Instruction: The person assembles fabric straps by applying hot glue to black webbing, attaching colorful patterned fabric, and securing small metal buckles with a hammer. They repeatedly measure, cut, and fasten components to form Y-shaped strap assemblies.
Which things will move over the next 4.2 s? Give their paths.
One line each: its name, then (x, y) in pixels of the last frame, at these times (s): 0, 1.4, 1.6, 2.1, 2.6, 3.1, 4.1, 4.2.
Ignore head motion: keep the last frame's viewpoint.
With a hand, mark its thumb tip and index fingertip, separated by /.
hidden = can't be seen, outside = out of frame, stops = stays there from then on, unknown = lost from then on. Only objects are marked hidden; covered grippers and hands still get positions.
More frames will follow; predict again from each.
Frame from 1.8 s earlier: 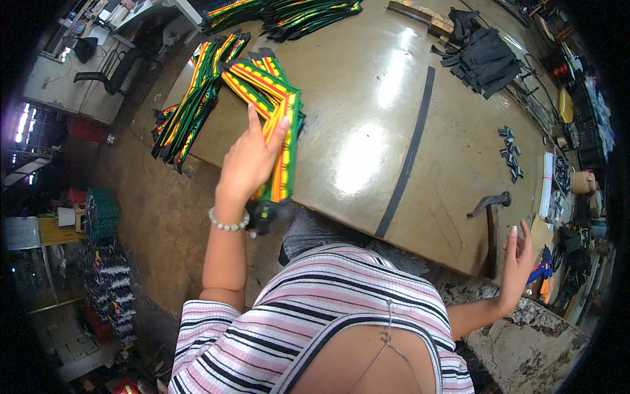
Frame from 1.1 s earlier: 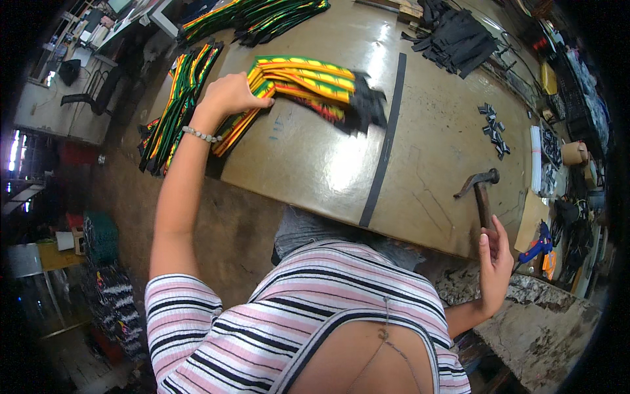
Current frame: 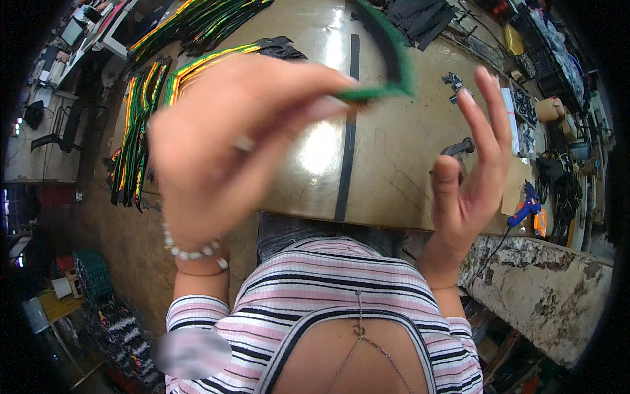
colorful V-shaped strap with black backing: (394, 81) (347, 142) stops
blue hot glue gun: (529, 205) (529, 205) (529, 205) (527, 170) (396, 122) (396, 138) (527, 200) (527, 199)
left hand: (287, 107)/(291, 81) (335, 144)/(339, 135) (338, 150)/(349, 139) (337, 144)/(338, 137) stops
right hand: (434, 142)/(453, 102) (358, 158)/(354, 140) (459, 170)/(462, 169) (519, 173)/(522, 177) (394, 136)/(410, 118) (392, 153)/(409, 132) (522, 195)/(524, 207) (520, 196)/(523, 208)

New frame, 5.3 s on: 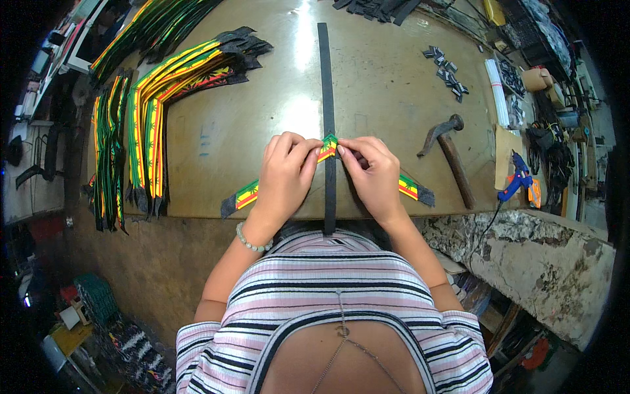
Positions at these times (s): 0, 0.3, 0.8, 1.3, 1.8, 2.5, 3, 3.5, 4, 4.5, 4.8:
black webbing strip: (329, 126) (329, 126) (329, 126) (332, 128) (331, 125) (329, 105) (328, 102) (328, 101) (327, 101) (323, 96) (321, 97)
wooden-handled hammer: (450, 152) (450, 152) (450, 152) (450, 152) (450, 152) (450, 152) (450, 152) (450, 152) (450, 152) (451, 152) (348, 166)
left hand: (315, 152)/(317, 145) (316, 153)/(317, 144) (316, 168)/(323, 154) (322, 202)/(336, 171) (323, 159)/(321, 149) (330, 157)/(320, 141) (330, 154)/(333, 135) (330, 154)/(332, 133) (329, 154)/(332, 132) (318, 160)/(319, 140) (298, 161)/(298, 152)
right hand: (343, 148)/(342, 139) (339, 149)/(339, 141) (343, 144)/(344, 131) (340, 150)/(340, 137) (340, 150)/(339, 136) (326, 127)/(329, 128) (363, 171)/(344, 152) (364, 170)/(345, 150) (364, 169)/(345, 150) (453, 159)/(465, 154) (358, 184)/(373, 181)

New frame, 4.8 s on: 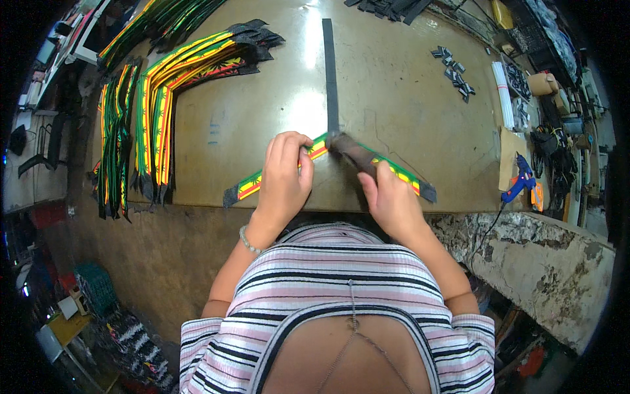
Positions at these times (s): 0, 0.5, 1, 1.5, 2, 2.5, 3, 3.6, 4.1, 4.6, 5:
colorful V-shaped strap with black backing: (326, 144) (338, 142) (335, 142) (333, 121) (350, 132) (341, 131) (345, 136) (347, 133) (360, 151) (368, 148) (368, 148)
black webbing strip: (331, 91) (331, 90) (330, 88) (347, 66) (357, 82) (344, 146) (347, 162) (342, 154) (359, 168) (368, 166) (369, 163)
wooden-handled hammer: (358, 156) (399, 136) (432, 123) stops
left hand: (306, 153)/(307, 143) (326, 150)/(328, 132) (330, 153)/(329, 130) (315, 114)/(319, 110) (336, 121)/(335, 107) (331, 133)/(327, 110) (332, 134)/(344, 126) (328, 145)/(337, 132) (344, 179)/(360, 158) (364, 201)/(367, 166) (364, 204)/(369, 169)
right hand: (365, 178)/(380, 176) (399, 151)/(408, 142) (363, 162)/(345, 141) (365, 123)/(342, 129) (346, 128)/(338, 128) (357, 135)/(343, 100) (356, 160)/(346, 147) (372, 155)/(363, 139) (380, 190)/(371, 162) (383, 195)/(379, 166) (384, 196)/(379, 167)

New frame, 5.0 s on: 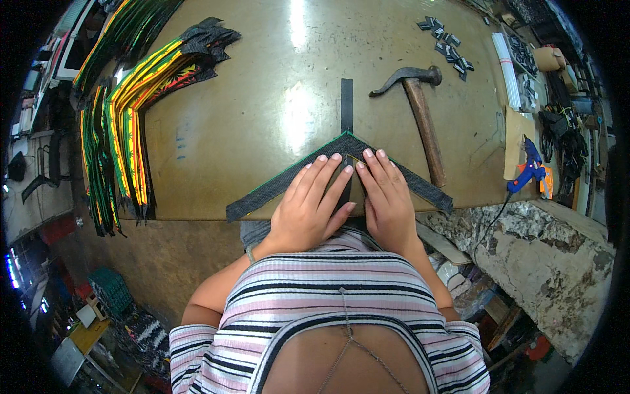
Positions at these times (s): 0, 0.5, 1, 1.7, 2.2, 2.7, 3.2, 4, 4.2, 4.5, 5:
colorful V-shaped strap with black backing: (348, 143) (348, 142) (346, 142) (352, 141) (352, 140) (351, 139) (346, 140) (339, 140) (328, 137) (336, 138) (334, 134)
black webbing strip: (348, 161) (347, 163) (345, 166) (347, 162) (348, 163) (346, 164) (346, 161) (342, 160) (332, 157) (335, 154) (329, 156)
blue hot glue gun: (532, 164) (532, 164) (532, 164) (547, 148) (405, 130) (402, 162) (543, 156) (535, 165) stops
small gray and white label: hidden hidden hidden hidden hidden hidden hidden (523, 89) (546, 79) (394, 148) (330, 171)
left hand: (347, 205)/(348, 168) (353, 201)/(362, 162) (315, 160)/(328, 137) (325, 166)/(333, 149) (323, 168)/(337, 145) (326, 164)/(338, 144) (322, 164)/(335, 143) (319, 168)/(329, 148) (304, 158)/(313, 141) (334, 165)/(337, 143) (304, 153)/(326, 152)
right hand: (370, 194)/(361, 164) (369, 194)/(363, 163) (518, 180)/(518, 188) (556, 158)/(547, 145) (400, 142)/(423, 117) (396, 174)/(420, 142) (534, 152)/(537, 157) (520, 88)/(524, 86) (544, 75)/(545, 76) (405, 161)/(395, 118) (352, 164)/(340, 146)

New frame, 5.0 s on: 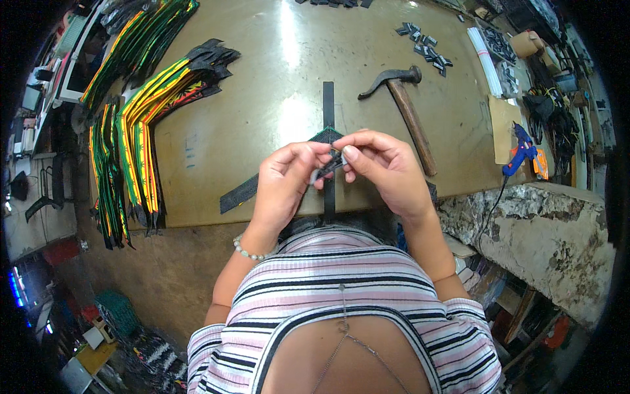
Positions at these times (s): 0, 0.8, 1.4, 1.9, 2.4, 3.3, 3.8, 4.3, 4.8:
black webbing strip: (329, 148) (329, 148) (329, 148) (329, 148) (329, 148) (329, 148) (329, 148) (328, 162) (341, 128)
small gray and white label: (328, 164) (326, 169) (328, 168) (330, 166) (330, 165) (329, 148) (327, 141) stops
left hand: (303, 150)/(322, 149) (326, 174)/(327, 160) (322, 175)/(314, 135) (321, 171)/(319, 163) (321, 169)/(321, 162) (322, 152)/(315, 149) (320, 144)/(314, 137) (320, 144)/(319, 135) (321, 145)/(320, 138)
right hand: (347, 155)/(335, 142) (337, 172)/(333, 156) (337, 170)/(333, 160) (337, 169)/(331, 161) (335, 168)/(332, 161) (333, 148)/(336, 145) (329, 140)/(339, 141) (345, 196)/(355, 184) (346, 125)/(337, 118)

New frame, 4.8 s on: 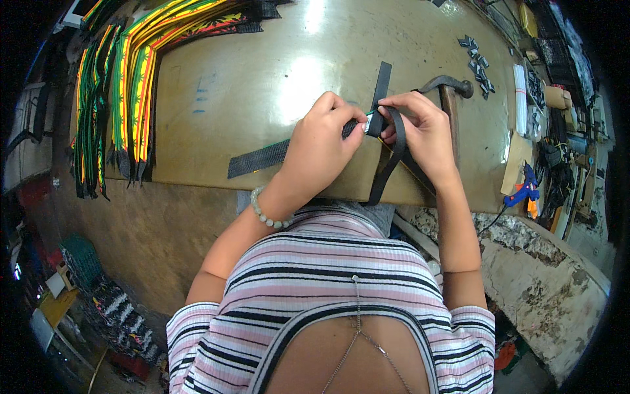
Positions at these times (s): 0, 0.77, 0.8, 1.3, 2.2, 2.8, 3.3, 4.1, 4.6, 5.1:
colorful V-shaped strap with black backing: (374, 121) (371, 119) (371, 119) (372, 119) (393, 135) (367, 114) stops
black webbing strip: (392, 116) (387, 120) (387, 120) (394, 151) (392, 167) stops
small gray and white label: (367, 122) (365, 121) (365, 121) (365, 121) (359, 112) (423, 223) (436, 254) (450, 237) (460, 224) hidden
wooden drawer: hidden hidden hidden hidden hidden (396, 195) (440, 254) stops
light blue notebook: hidden hidden hidden hidden hidden hidden (433, 205) (426, 189) (442, 206) (453, 201)
left hand: (360, 126)/(361, 118) (357, 127)/(357, 118) (357, 127)/(357, 118) (353, 123)/(349, 115) (336, 111)/(327, 85) (324, 119)/(332, 109) (321, 114)/(331, 105) (327, 117)/(335, 109) stops
right hand: (390, 113)/(383, 103) (385, 110)/(379, 98) (385, 110)/(379, 98) (394, 146)/(387, 136) (385, 138)/(369, 113) (418, 185)/(415, 175) (435, 250)/(436, 246) (432, 180)/(441, 169) (459, 221)/(464, 220) (451, 222)/(448, 202)

